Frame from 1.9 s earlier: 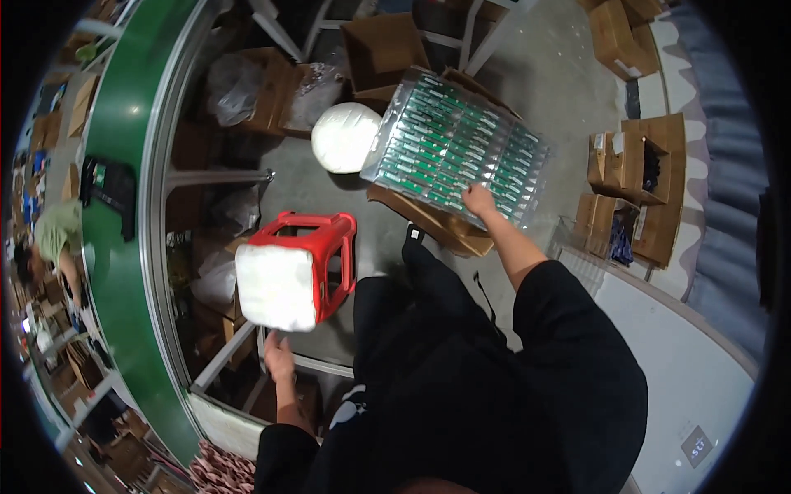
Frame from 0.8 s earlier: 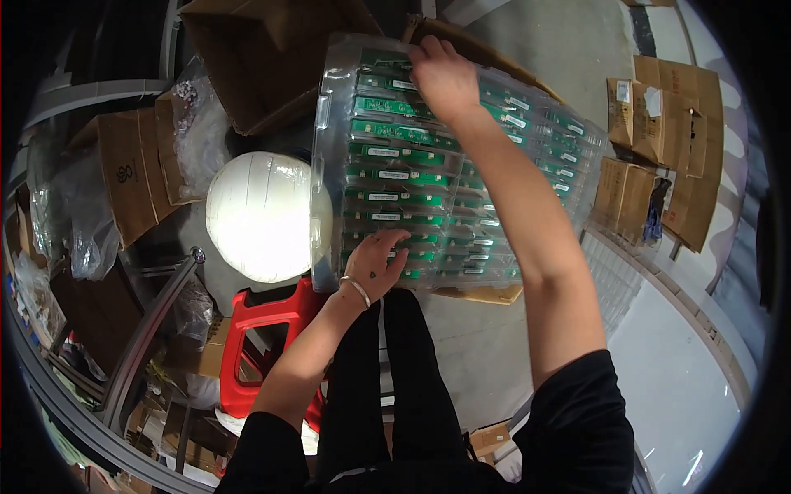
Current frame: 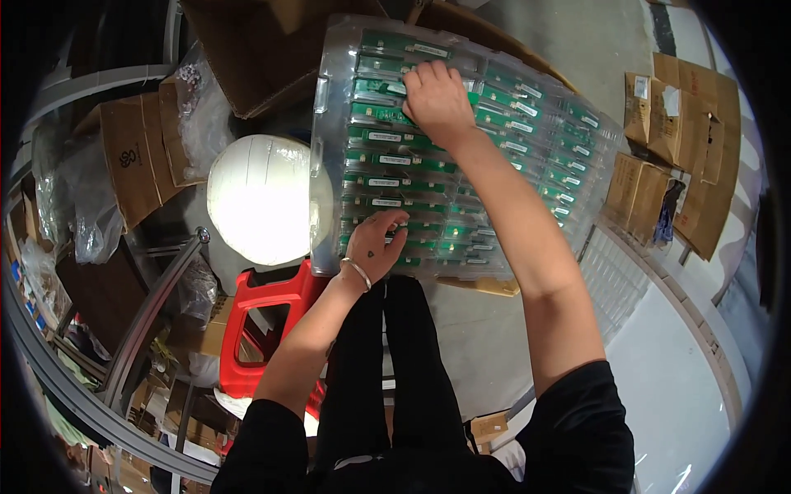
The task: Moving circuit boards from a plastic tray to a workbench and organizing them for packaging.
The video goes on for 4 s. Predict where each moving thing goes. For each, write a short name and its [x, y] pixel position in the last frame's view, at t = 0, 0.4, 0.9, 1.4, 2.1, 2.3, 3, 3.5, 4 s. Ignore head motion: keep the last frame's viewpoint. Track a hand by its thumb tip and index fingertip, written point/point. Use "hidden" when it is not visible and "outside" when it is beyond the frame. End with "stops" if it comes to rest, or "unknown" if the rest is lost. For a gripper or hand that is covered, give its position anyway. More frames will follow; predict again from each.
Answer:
bunch of green circuit boards: [408, 89] [397, 111] [391, 154] [386, 186] [382, 223] [380, 230] [377, 259] [382, 269] [371, 272]
left hand: [403, 233]/[405, 218] [401, 234]/[402, 218] [395, 245]/[397, 232] [394, 257]/[394, 246] [381, 270]/[384, 261] [384, 273]/[386, 265] [377, 281]/[379, 273] [374, 282]/[378, 274] [338, 289]/[356, 260]
right hand: [416, 86]/[416, 82] [407, 117]/[405, 113] [401, 161]/[401, 145] [395, 196]/[393, 175] [392, 228]/[390, 208] [393, 230]/[390, 213] [388, 256]/[384, 248] [385, 264]/[384, 256] [376, 283]/[378, 264]

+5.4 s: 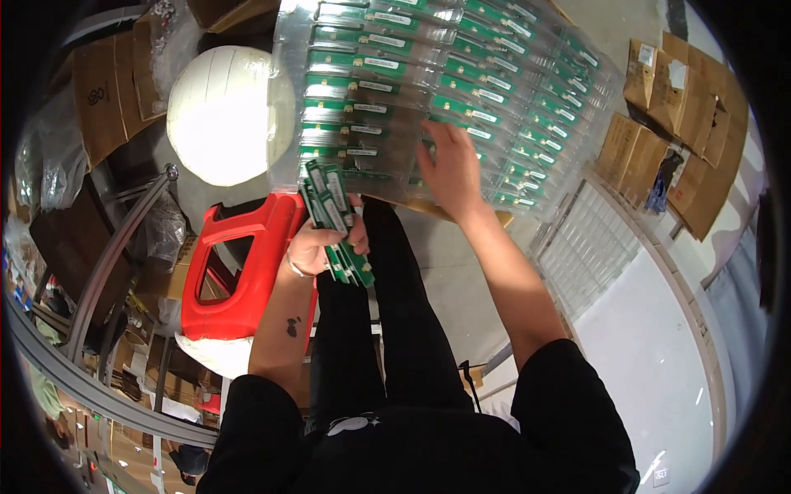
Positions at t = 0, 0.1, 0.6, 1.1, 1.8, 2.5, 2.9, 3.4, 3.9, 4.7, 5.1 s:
clear plastic tray: [445, 93] [447, 92] [437, 110] [513, 140] [564, 242] [590, 228] stops
bunch of green circuit boards: [334, 222] [327, 222] [309, 274] [317, 334] [507, 315] [551, 317] [536, 322] [466, 298] [490, 288] [504, 277] [513, 272]
bunch of green circuit boards: hidden hidden hidden hidden hidden hidden hidden [503, 192] [505, 194] [519, 174] [522, 151]
left hand: [335, 239]/[359, 197] [325, 233]/[345, 197] [314, 287]/[332, 262] [322, 357]/[342, 330] [511, 326]/[507, 309] [555, 327]/[553, 311] [545, 324]/[543, 310] [480, 300]/[476, 284] [501, 288]/[497, 272] [516, 276]/[510, 262] [524, 272]/[519, 258]
right hand: [416, 144]/[419, 123] [439, 144]/[441, 129] [457, 155]/[461, 156] [586, 246]/[593, 239] [585, 270]/[584, 265] [587, 267]/[596, 260] [549, 239]/[548, 233] [511, 199]/[519, 180] [513, 198]/[512, 190] [527, 180]/[528, 166] [528, 161]/[534, 145]

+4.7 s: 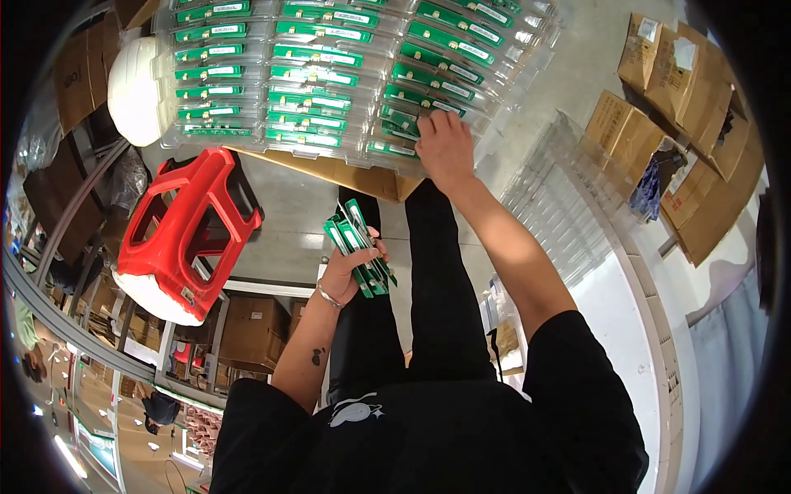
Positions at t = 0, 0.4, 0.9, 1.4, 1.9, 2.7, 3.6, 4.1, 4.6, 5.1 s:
bunch of green circuit boards: [360, 249] [370, 246] [373, 238] [382, 230] [392, 225] [396, 219] [383, 145] [379, 121] [350, 186] [270, 194]
bunch of green circuit boards: [410, 128] [419, 102] [434, 64] [443, 46] [456, 28] [469, 2] outside [463, 19] [353, 185] hidden
left hand: [374, 251]/[376, 233] [384, 248]/[386, 230] [389, 242]/[390, 223] [397, 233]/[396, 212] [406, 225]/[404, 204] [411, 217]/[407, 197] [398, 145]/[400, 119] [346, 87]/[414, 91] [286, 129]/[378, 122] [228, 181]/[327, 118]
right hand: [426, 138]/[425, 119] [432, 115]/[437, 94] [446, 84]/[451, 65] [462, 61]/[463, 41] [466, 41]/[475, 17] [469, 15]/outside outside [447, 41]/[429, 13] [356, 225]/[330, 216] [271, 117]/[224, 106]

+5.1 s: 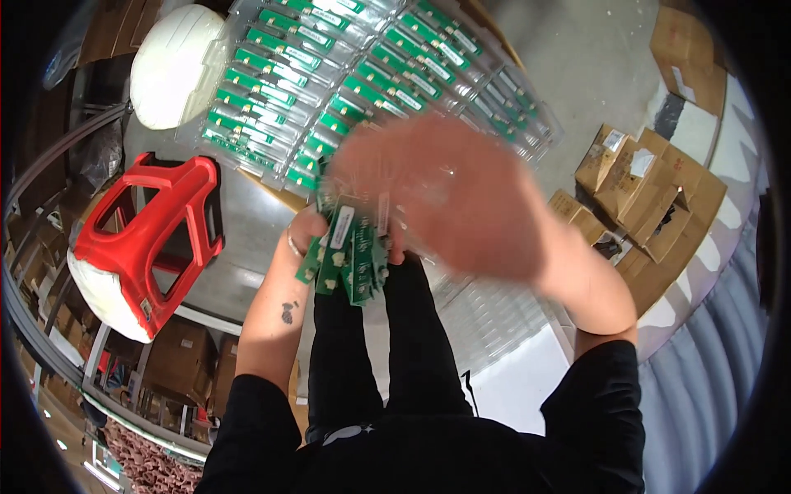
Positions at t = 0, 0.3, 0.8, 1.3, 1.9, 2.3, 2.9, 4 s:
bunch of green circuit boards: [346, 245] [311, 218] [300, 223] [297, 227] [284, 235] [278, 241] [271, 245] [253, 254]
bunch of green circuit boards: hidden [441, 25] [441, 29] [424, 57] [395, 85] [377, 103] [348, 136] [324, 178]
left hand: [319, 222]/[402, 195] [275, 231]/[360, 193] [268, 233]/[341, 198] [263, 235]/[337, 199] [254, 246]/[323, 207] [248, 251]/[315, 211] [242, 257]/[304, 213] [226, 266]/[278, 217]
right hand: [417, 196]/[378, 166] [442, 43]/[450, 22] [435, 55]/[452, 39] [410, 73]/[428, 57] [396, 105]/[409, 84] [382, 126]/[393, 102] [364, 150]/[371, 124] [343, 195]/[342, 169]

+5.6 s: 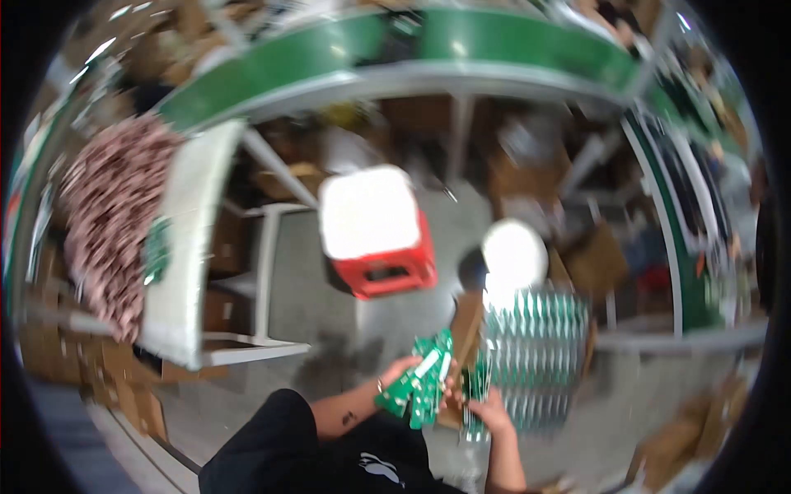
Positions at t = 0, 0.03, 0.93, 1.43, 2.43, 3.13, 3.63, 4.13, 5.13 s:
bunch of green circuit boards: [420, 378] [410, 383] [148, 322] [146, 290] [137, 273] [158, 261] [157, 248] stops
bunch of green circuit boards: [476, 395] [467, 395] [176, 281] [170, 260] [170, 258] [176, 255] [177, 257] [173, 257] hidden
left hand: [412, 351]/[450, 357] [402, 356]/[441, 361] [137, 310]/[152, 293] [132, 286]/[150, 272] [129, 264]/[146, 257] [165, 251]/[150, 243] [173, 272]/[154, 242] [174, 263]/[148, 239] [488, 323]/[500, 323]
right hand: [463, 398]/[465, 376] [456, 404]/[458, 383] [186, 261]/[175, 264] [175, 255]/[172, 257] [163, 243]/[169, 245] [173, 261]/[176, 265] [184, 269]/[188, 275] [265, 282]/[269, 287] [510, 324]/[525, 321]

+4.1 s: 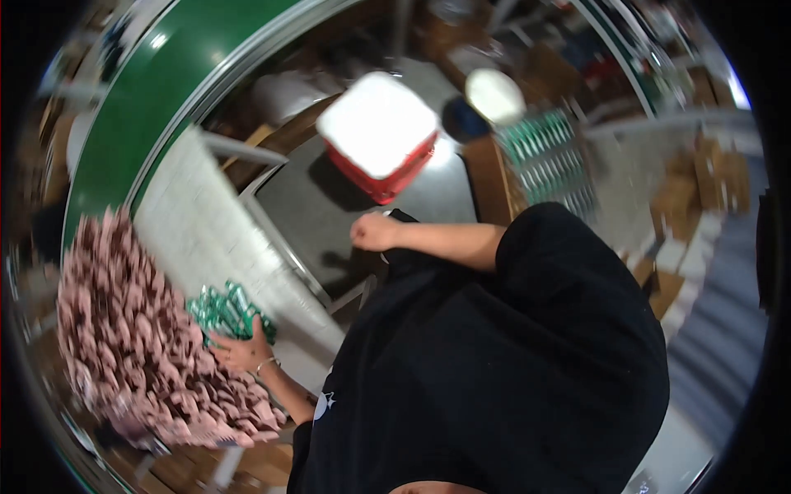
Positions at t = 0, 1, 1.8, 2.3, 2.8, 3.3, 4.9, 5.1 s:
bunch of green circuit boards: hidden [523, 143] [536, 134] [536, 130] [538, 130] [554, 127] [548, 120] [504, 117]
small bunch of green circuit boards: hidden [505, 145] [505, 148] [521, 134] [520, 136] [513, 132] [545, 130] [509, 132]
left hand: [256, 316]/[209, 328] [506, 157]/[513, 153] [507, 154]/[509, 155] [520, 136]/[523, 139] [525, 138]/[524, 140] [518, 134]/[518, 137] [525, 114]/[539, 120] [491, 117]/[501, 113]
right hand: [361, 241]/[364, 243] [521, 150]/[529, 142] [535, 141]/[537, 138] [537, 140]/[542, 134] [540, 138]/[545, 132] [554, 133]/[560, 126] [564, 133]/[549, 118] [553, 155]/[525, 135]

